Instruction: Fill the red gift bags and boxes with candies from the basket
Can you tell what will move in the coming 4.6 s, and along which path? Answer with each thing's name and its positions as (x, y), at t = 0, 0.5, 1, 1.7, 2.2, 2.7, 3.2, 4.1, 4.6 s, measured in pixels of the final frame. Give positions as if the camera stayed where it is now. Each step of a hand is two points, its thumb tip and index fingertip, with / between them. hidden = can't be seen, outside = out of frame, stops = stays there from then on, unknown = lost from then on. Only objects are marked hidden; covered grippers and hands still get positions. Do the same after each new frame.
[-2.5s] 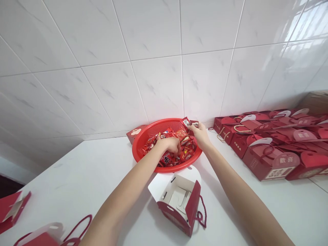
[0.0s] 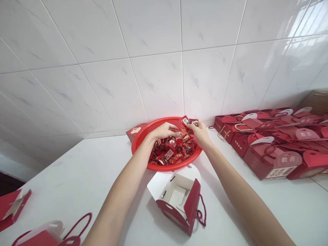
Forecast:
handful of red wrapped candies: (189, 123) (189, 123) (189, 124) (188, 124) (189, 124) (189, 123) (188, 125) (180, 123) (171, 239)
left hand: (181, 137)/(180, 134) (178, 122)/(175, 125) (179, 124)/(177, 125) (175, 126)/(175, 125) (180, 129)/(178, 131) (176, 151)/(176, 148) (178, 156)/(178, 151) (173, 175)/(181, 162) (161, 189)/(158, 185)
right hand: (187, 125)/(188, 123) (186, 125)/(188, 123) (185, 126)/(186, 123) (185, 125)/(186, 123) (185, 125)/(186, 123) (185, 125)/(187, 124) (185, 126)/(186, 124) (179, 122)/(179, 120) (170, 169)/(172, 178)

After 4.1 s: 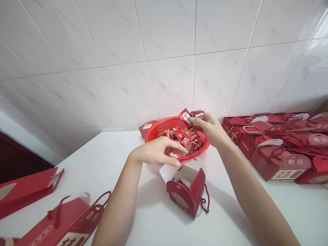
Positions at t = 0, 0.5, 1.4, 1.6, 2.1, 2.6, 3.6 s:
red gift box with cord handles: (186, 191) (186, 193) (189, 196) (190, 199) (189, 200) (189, 201) (193, 192)
handful of red wrapped candies: (191, 118) (182, 201) (182, 201) (182, 201) hidden hidden hidden
left hand: (182, 163)/(189, 154) (171, 174)/(169, 171) (171, 206)/(173, 180) (177, 220)/(177, 197) (181, 201)/(175, 187) (181, 205)/(179, 187) (186, 171)/(194, 152)
right hand: (189, 118)/(189, 117) (180, 156)/(182, 164) (205, 185)/(199, 168) (204, 187)/(199, 172) (197, 189)/(192, 181) unknown

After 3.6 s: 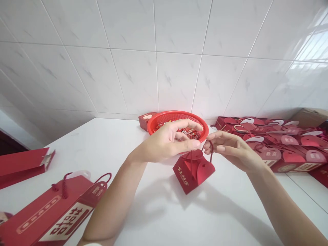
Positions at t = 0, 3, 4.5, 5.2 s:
red double-happiness gift box: (56, 212) (93, 201) (186, 176) (183, 176)
left hand: (200, 144)/(203, 133) (109, 168)/(114, 171) (180, 165)/(169, 165) (164, 180)/(165, 163)
right hand: (216, 147)/(207, 141) (212, 179)/(207, 181) (196, 174)/(196, 160) (206, 175)/(196, 160)

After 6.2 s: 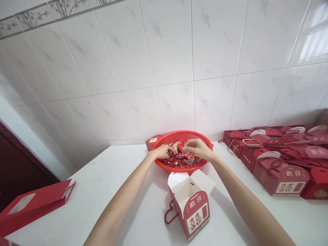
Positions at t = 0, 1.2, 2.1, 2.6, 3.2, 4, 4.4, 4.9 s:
left hand: (167, 158)/(174, 156) (166, 142)/(169, 144) (171, 158)/(169, 158) (175, 161)/(171, 158) (180, 157)/(180, 153) (181, 144)/(181, 139) (180, 145)/(182, 142) (184, 148)/(183, 149)
right hand: (183, 149)/(186, 151) (189, 138)/(194, 141) (188, 139)/(193, 142) (188, 141)/(191, 142) (188, 141)/(191, 142) (186, 148)/(188, 144) (189, 145)/(190, 143) (189, 140)/(191, 141)

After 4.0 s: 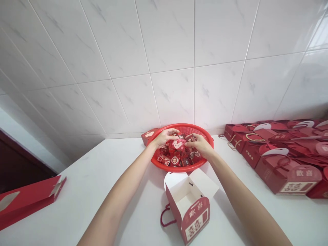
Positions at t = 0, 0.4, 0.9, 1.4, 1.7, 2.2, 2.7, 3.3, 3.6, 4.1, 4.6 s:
handful of red and pink wrapped candies: (191, 139) (193, 138) (194, 138) (188, 135) (188, 137) (191, 133) stops
left hand: (179, 139)/(179, 134) (178, 141)/(180, 137) (182, 143)/(180, 145) (183, 139)/(179, 141) (185, 145)/(181, 147) (195, 142)/(189, 144) (175, 146)/(180, 147) (177, 154)/(178, 149) (178, 156)/(178, 152) (178, 148)/(180, 144) (176, 137)/(178, 137)
right hand: (185, 144)/(187, 140) (187, 141)/(189, 138) (188, 135)/(190, 136) (185, 134)/(190, 137) (186, 134)/(191, 137) (191, 127)/(193, 129) (190, 129)/(193, 132) (189, 129)/(191, 132) stops

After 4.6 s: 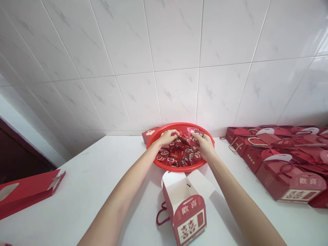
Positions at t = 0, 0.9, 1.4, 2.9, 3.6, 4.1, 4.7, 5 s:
handful of red and pink wrapped candies: (194, 135) (197, 133) (197, 133) (196, 133) (197, 132) (197, 132) (199, 131) (200, 128)
left hand: (177, 137)/(179, 137) (174, 130)/(176, 131) (174, 133)/(179, 133) (178, 151)/(182, 144) (180, 140)/(176, 143) (179, 147)/(187, 145) (183, 150)/(183, 150) (184, 135)/(178, 143)
right hand: (190, 132)/(193, 135) (192, 131)/(195, 134) (192, 131)/(195, 134) (192, 131)/(195, 134) (194, 130)/(196, 132) (194, 131)/(196, 133) (196, 128)/(198, 131) (198, 123)/(199, 127)

